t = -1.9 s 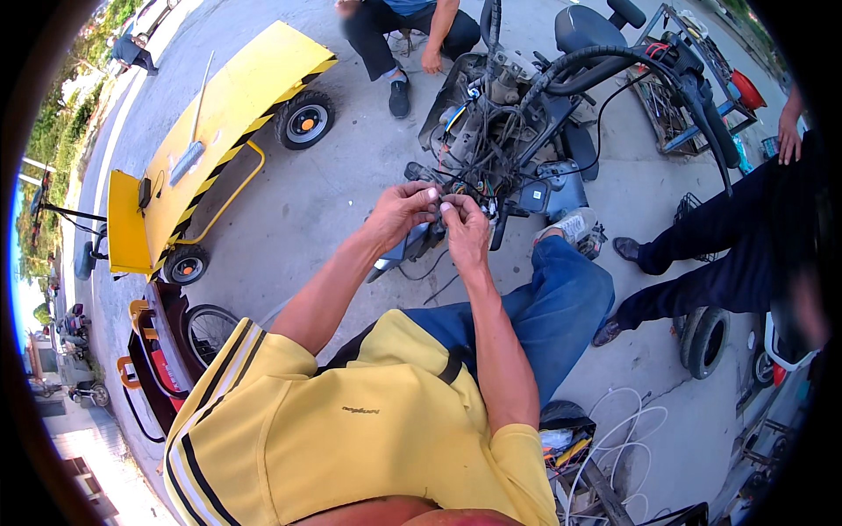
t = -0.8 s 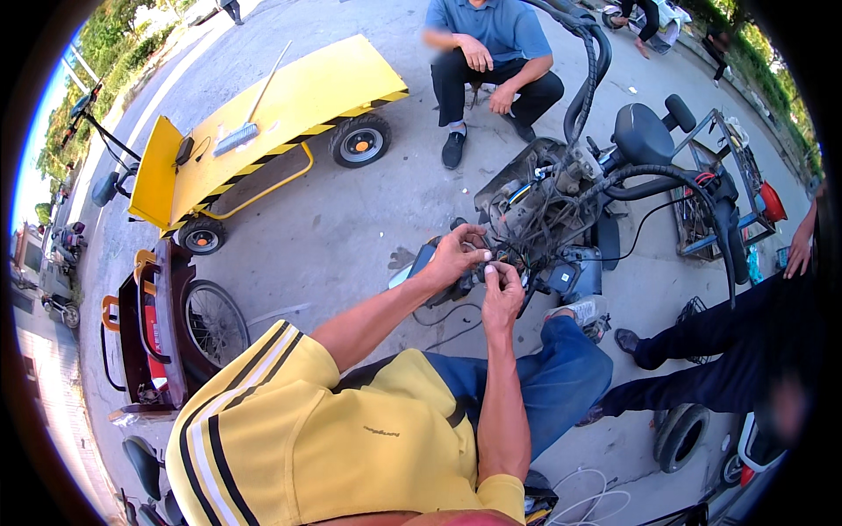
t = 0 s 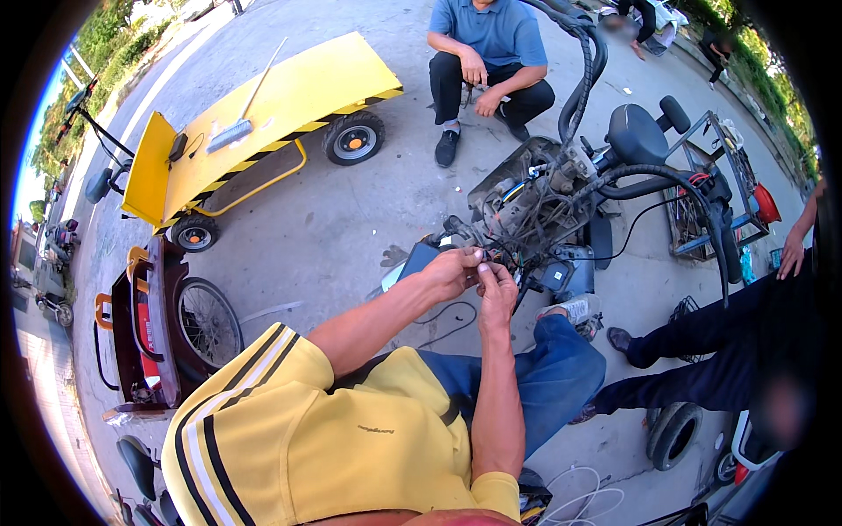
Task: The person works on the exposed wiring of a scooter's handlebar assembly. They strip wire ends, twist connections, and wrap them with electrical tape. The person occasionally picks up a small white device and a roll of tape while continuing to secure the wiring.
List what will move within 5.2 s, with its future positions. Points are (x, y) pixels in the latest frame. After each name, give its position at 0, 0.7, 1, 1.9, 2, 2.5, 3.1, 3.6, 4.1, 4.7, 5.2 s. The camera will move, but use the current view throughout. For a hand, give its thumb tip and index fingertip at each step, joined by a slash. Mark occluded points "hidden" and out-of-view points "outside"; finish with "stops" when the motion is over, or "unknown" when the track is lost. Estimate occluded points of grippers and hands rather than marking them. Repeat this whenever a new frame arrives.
left hand: (481, 251)/(490, 255) (487, 258)/(489, 254) (478, 251)/(478, 247) (475, 246)/(475, 250) (476, 247)/(477, 250) (470, 250)/(469, 250) (469, 250)/(473, 251) (471, 251)/(480, 257) (476, 257)/(476, 252) stops

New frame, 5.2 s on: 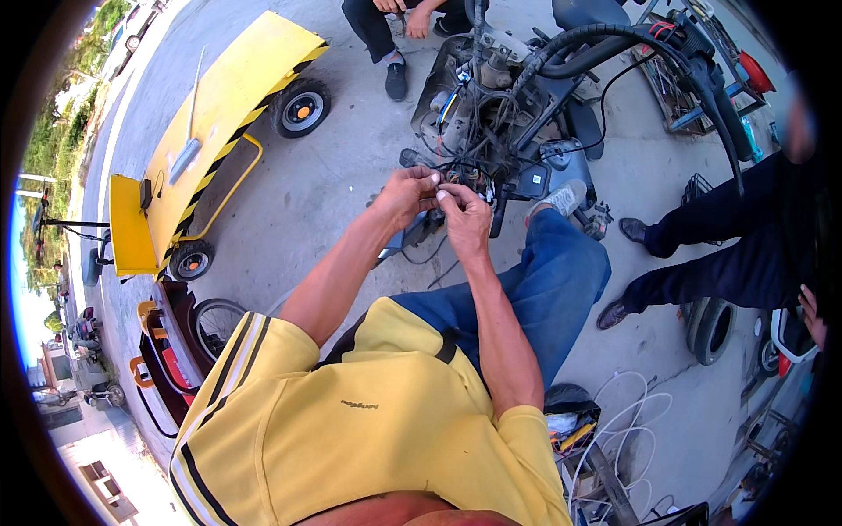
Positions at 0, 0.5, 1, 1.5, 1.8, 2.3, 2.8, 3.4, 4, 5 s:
thin black scooter wires: (439, 185) (440, 186) (444, 188) (433, 186) (437, 187) (439, 189) (436, 188) (434, 188) (437, 188) (444, 169)
left hand: (435, 176)/(439, 174) (435, 178)/(442, 179) (433, 175)/(442, 179) (421, 176)/(430, 178) (426, 179)/(433, 179) (428, 181)/(435, 182) (429, 179)/(440, 177) (427, 179)/(435, 179) (434, 179)/(437, 179) (423, 161)/(425, 173)
right hand: (441, 194)/(440, 190) (439, 195)/(439, 192) (442, 192)/(440, 189) (438, 193)/(436, 187) (438, 193)/(437, 188) (439, 197)/(439, 190) (437, 197)/(436, 192) (436, 195)/(435, 191) (436, 197)/(435, 194) (509, 153)/(508, 144)

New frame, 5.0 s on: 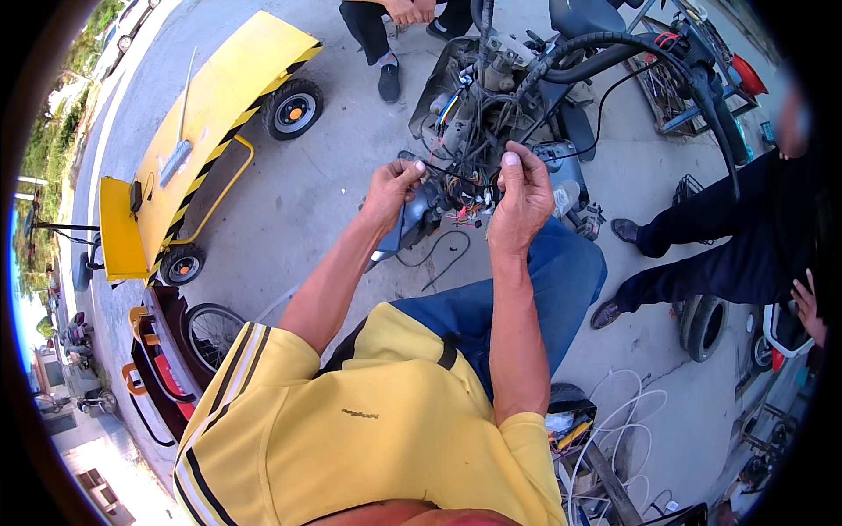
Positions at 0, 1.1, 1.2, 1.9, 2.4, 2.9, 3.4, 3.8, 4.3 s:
black electrical tape roll: hidden hidden hidden hidden (522, 378) (507, 382) (544, 337) (530, 295) (527, 287)
thin black scooter wires: (445, 171) (435, 176) (436, 176) (437, 180) (443, 174) (424, 169) (442, 167) stops
left hand: (421, 163)/(423, 175) (413, 172)/(418, 183) (414, 174)/(420, 184) (432, 196)/(426, 188) (439, 184)/(435, 186) (427, 171)/(421, 172) (459, 244)/(461, 233) (513, 311)/(525, 294) (509, 306)/(516, 289)
right hand: (510, 156)/(509, 146) (448, 195)/(448, 209) (452, 191)/(453, 206) (725, 318)/(707, 286) (715, 499)/(697, 488) (506, 407)/(516, 389) (532, 355)/(542, 340) (509, 311)/(528, 301) (506, 306)/(524, 298)

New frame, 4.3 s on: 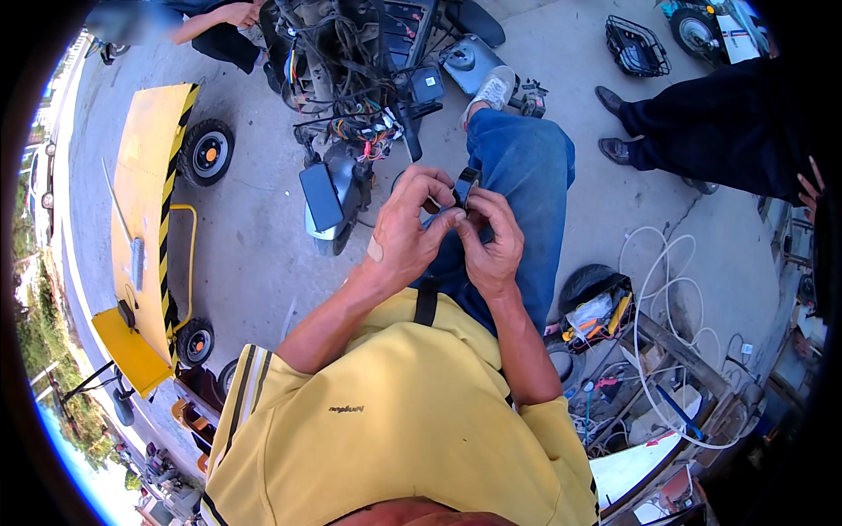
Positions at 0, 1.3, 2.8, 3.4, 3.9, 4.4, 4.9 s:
black electrical tape roll: (466, 187) (472, 186) (462, 196) (451, 200) stops
left hand: (455, 216)/(449, 194) (460, 209)/(455, 188) (438, 209)/(434, 199) (432, 215)/(427, 205) (426, 233)/(415, 219) (440, 224)/(440, 193) (434, 238)/(445, 213)

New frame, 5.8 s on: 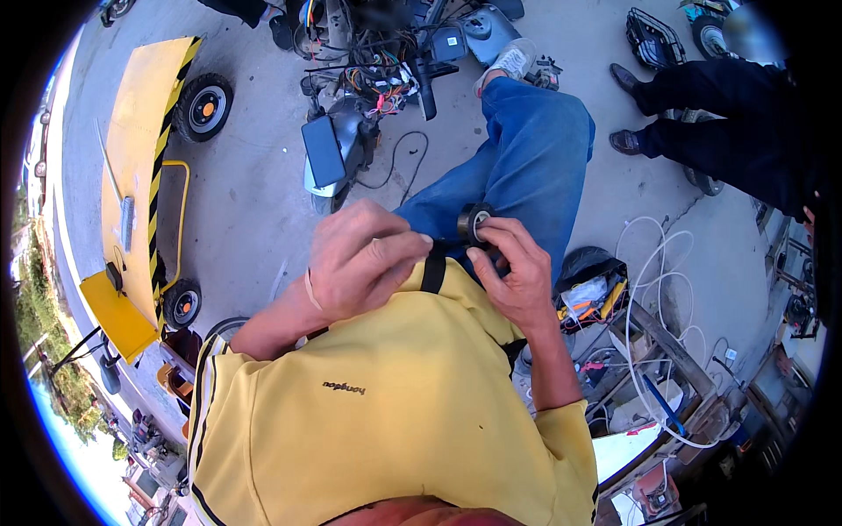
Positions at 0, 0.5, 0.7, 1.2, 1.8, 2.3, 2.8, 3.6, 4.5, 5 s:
thin black scooter wires: (331, 68) (331, 68) (331, 68) (344, 94) (354, 92) (356, 92) (350, 102) stops
left hand: (405, 248)/(419, 239) (310, 120)/(309, 115) (311, 100)/(307, 97) (349, 88)/(325, 80) (353, 88)/(327, 84) (357, 88)/(327, 80) (340, 96)/(341, 92) (338, 97)/(341, 92) (350, 98)/(342, 86) (343, 98)/(340, 104)
right hand: (477, 251)/(486, 237) (433, 168)/(430, 160) (374, 104)/(380, 104) (353, 104)/(363, 96) (360, 103)/(362, 94) (362, 102)/(367, 102) (364, 105)/(367, 103) stops

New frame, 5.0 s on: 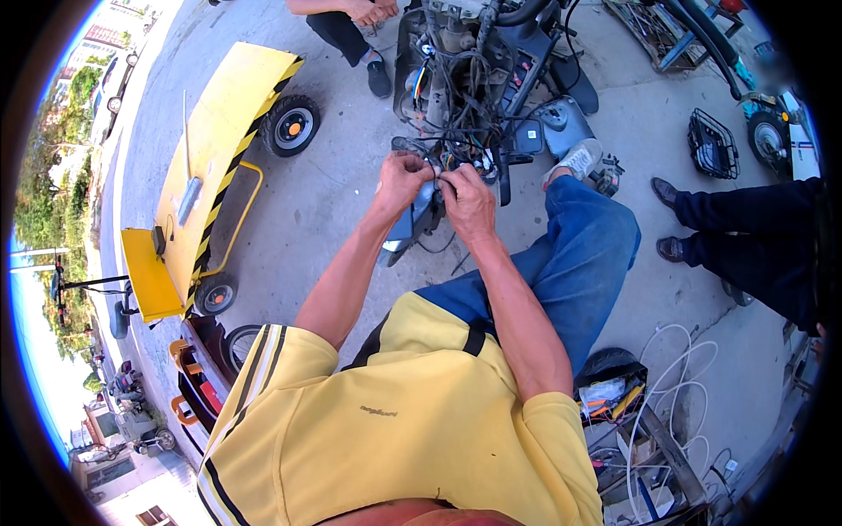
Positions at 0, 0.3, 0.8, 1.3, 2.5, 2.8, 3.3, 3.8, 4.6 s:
left hand: (428, 167)/(424, 172) (436, 168)/(440, 172) (435, 168)/(441, 168) (437, 169)/(445, 174) (446, 174)/(449, 180) (446, 178)/(445, 180) (441, 171)/(439, 174) (437, 169)/(442, 175) (443, 168)/(447, 180)
right hand: (442, 183)/(444, 179) (441, 186)/(444, 181) (450, 179)/(449, 175) (449, 170)/(449, 170) (453, 169)/(458, 166) (440, 162)/(449, 157) (448, 163)/(441, 157) (453, 169)/(448, 162) (454, 170)/(453, 165)

